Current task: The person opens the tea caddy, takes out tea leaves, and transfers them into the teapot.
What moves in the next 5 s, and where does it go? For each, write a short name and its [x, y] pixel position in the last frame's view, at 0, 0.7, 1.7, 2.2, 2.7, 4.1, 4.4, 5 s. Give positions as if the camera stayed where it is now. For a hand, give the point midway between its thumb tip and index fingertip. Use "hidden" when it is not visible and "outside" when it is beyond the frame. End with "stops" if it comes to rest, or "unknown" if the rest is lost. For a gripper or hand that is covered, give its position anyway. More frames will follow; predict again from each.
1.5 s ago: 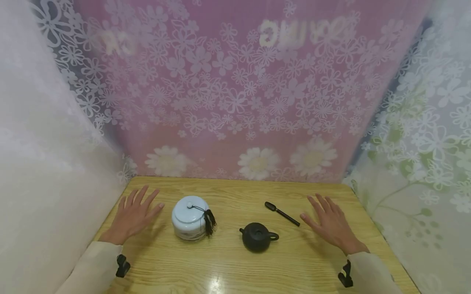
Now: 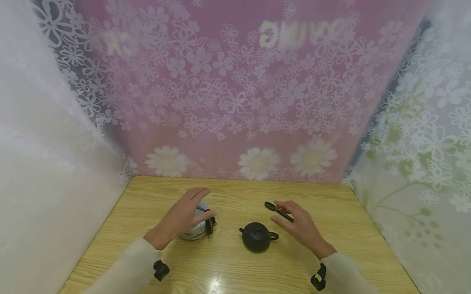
dark round teapot lid: [256, 233] [256, 233] [255, 232] [256, 231] [257, 230] [273, 264] stops
left hand: [218, 201] [245, 218] [255, 234] [255, 232] [255, 233] [255, 232] [255, 232] [251, 220]
right hand: [277, 209] [266, 220] [261, 228] [261, 229] [264, 228] [278, 261] [279, 262] [276, 233]

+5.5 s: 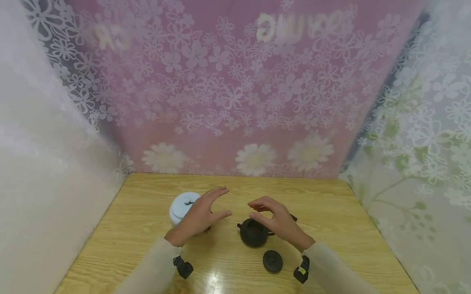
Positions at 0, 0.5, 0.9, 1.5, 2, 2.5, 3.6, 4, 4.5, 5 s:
left hand: [236, 200] [206, 193] [195, 198] [189, 205] stops
right hand: [254, 210] [233, 199] [217, 195] [195, 198] [189, 200] stops

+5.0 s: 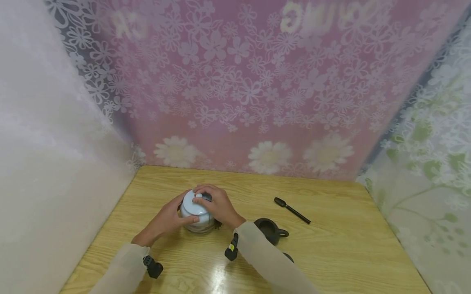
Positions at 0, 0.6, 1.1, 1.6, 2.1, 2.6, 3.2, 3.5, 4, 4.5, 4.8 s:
white tea caddy lid with black tassel: [197, 202] [196, 200] [198, 201] [209, 219] [209, 246] [209, 256] stops
right hand: [198, 198] [198, 195] [200, 199] [209, 217] [209, 244] [209, 254] [214, 241] [239, 220] [288, 207] [310, 211] [311, 218]

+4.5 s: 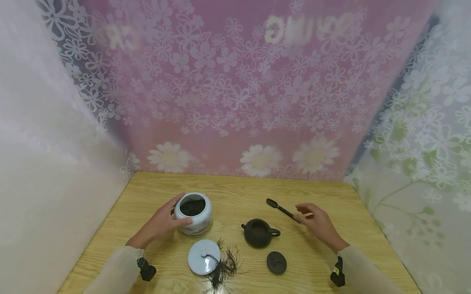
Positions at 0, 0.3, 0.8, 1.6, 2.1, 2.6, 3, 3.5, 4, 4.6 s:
dark tea scoop: [283, 211] [283, 211] [284, 210] [285, 207] [283, 206] [265, 189] [235, 186] [210, 196] [207, 201] [204, 205]
right hand: [299, 210] [301, 217] [305, 221] [305, 210] [300, 206] [285, 188] [256, 182] [227, 189] [216, 196] [211, 203]

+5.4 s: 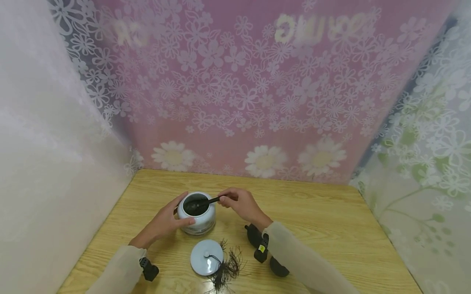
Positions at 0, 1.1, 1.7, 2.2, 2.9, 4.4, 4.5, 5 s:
dark tea scoop: [209, 201] [227, 195] [259, 199] [274, 212] [280, 228] [240, 198] [233, 196] [214, 196]
right hand: [224, 197] [249, 191] [281, 197] [296, 210] [300, 224] [259, 193] [252, 191] [228, 190]

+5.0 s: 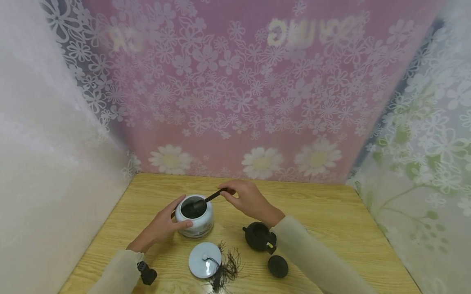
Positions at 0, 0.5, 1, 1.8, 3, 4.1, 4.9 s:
dark tea scoop: [210, 198] [208, 202] [206, 204] [208, 203] [212, 201] [246, 199] [272, 217]
right hand: [224, 192] [215, 199] [213, 203] [214, 203] [230, 197] [267, 198] [293, 216]

